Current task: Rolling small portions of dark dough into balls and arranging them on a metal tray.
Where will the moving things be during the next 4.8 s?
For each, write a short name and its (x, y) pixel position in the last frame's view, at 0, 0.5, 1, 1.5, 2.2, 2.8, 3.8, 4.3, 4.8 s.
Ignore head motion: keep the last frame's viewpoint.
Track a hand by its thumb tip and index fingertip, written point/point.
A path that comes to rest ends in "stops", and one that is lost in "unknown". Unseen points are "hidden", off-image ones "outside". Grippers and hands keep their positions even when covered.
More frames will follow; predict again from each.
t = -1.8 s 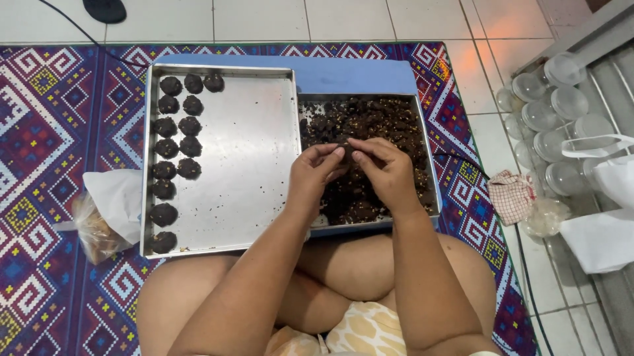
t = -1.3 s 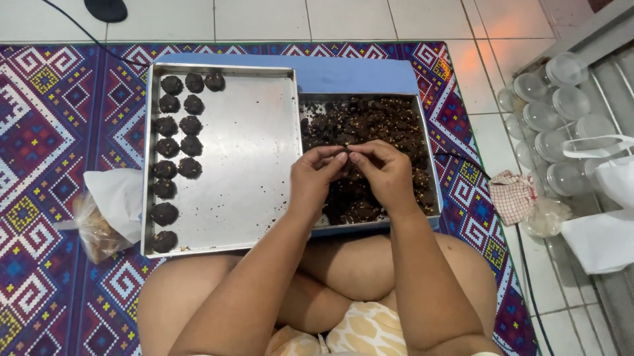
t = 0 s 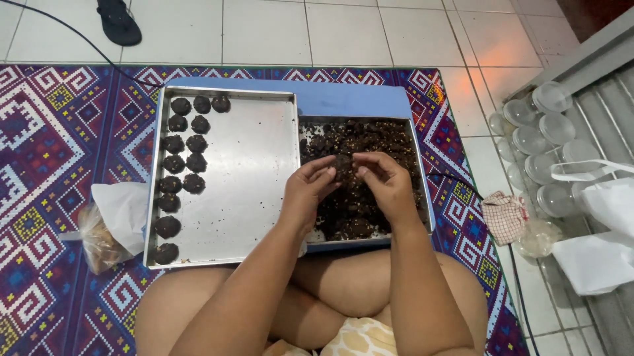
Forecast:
dark dough ball: (344, 163) (340, 169) (344, 168) (346, 167) (349, 164) (329, 160) (242, 105) stops
left hand: (333, 169)/(331, 158) (340, 173)/(335, 162) (338, 172)/(335, 163) (341, 172)/(337, 163) (340, 175)/(338, 160) (328, 165)/(321, 151) (240, 127)/(232, 112) (234, 126)/(230, 113) (321, 156)/(309, 139)
right hand: (361, 171)/(357, 160) (340, 181)/(345, 160) (346, 185)/(351, 157) (343, 187)/(348, 162) (349, 181)/(356, 157) (354, 169)/(360, 144) (359, 169)/(356, 154) (360, 169)/(357, 153) (329, 207)/(322, 179)

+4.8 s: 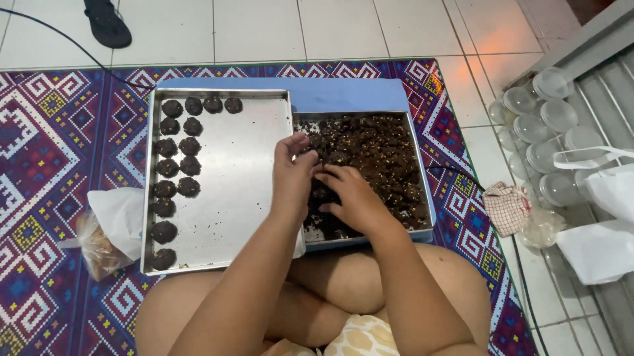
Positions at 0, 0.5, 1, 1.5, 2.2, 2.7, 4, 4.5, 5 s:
dark dough ball: hidden hidden (324, 179) (341, 172) (339, 174) (339, 174) (351, 162) stops
left hand: (314, 154)/(302, 137) (302, 166)/(292, 147) (310, 169)/(303, 151) (335, 168)/(335, 158) (333, 168)/(332, 163) (334, 169)/(333, 163) (347, 191)/(345, 169) (405, 247)/(394, 188) unknown
right hand: (325, 205)/(317, 177) (329, 198)/(314, 175) (331, 186)/(320, 173) (348, 179)/(341, 162) (339, 186)/(336, 159) (344, 174)/(336, 166) (353, 168)/(356, 153) (359, 175)/(357, 159) (357, 170)/(356, 159)

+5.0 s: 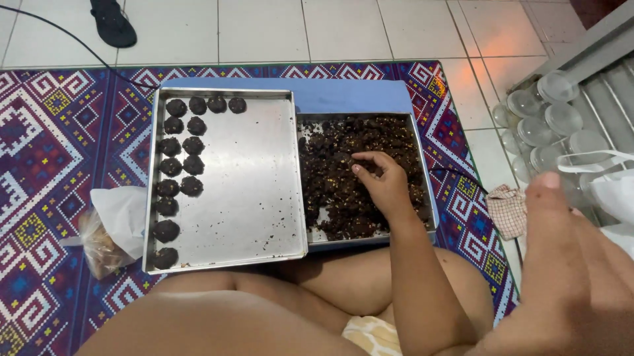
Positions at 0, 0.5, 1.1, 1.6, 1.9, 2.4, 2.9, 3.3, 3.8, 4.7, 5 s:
dark dough ball: (348, 160) (345, 163) (342, 165) stops
right hand: (357, 169)/(355, 158) (357, 172)/(354, 161) (342, 172)/(342, 156) (348, 167)/(347, 160) (358, 161)/(351, 151) (342, 168)/(341, 162) (341, 171)/(341, 161) (342, 179)/(336, 155) (339, 171)/(341, 156) (338, 180)/(343, 156) (341, 179)/(341, 156)

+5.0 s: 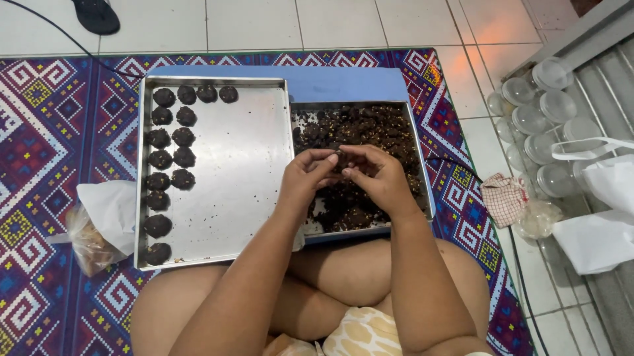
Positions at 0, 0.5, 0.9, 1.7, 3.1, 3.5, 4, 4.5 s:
left hand: (337, 157)/(333, 153) (339, 165)/(337, 159) (338, 160)/(334, 153) (336, 160)/(332, 153) (343, 179)/(337, 157) (341, 172)/(332, 152) (337, 164)/(332, 147) (341, 165)/(338, 153)
right hand: (343, 173)/(343, 150) (346, 171)/(346, 159) (345, 170)/(347, 148) (344, 166)/(345, 152) (343, 167)/(340, 161) (347, 162)/(343, 150) stops

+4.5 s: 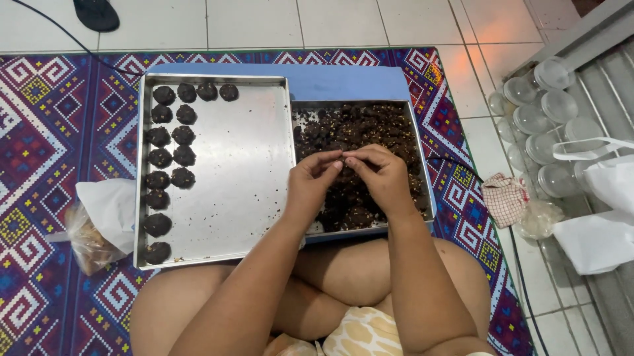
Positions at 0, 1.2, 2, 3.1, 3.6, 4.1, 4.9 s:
right hand: (348, 160)/(345, 154) (341, 171)/(344, 149) (348, 172)/(350, 152) stops

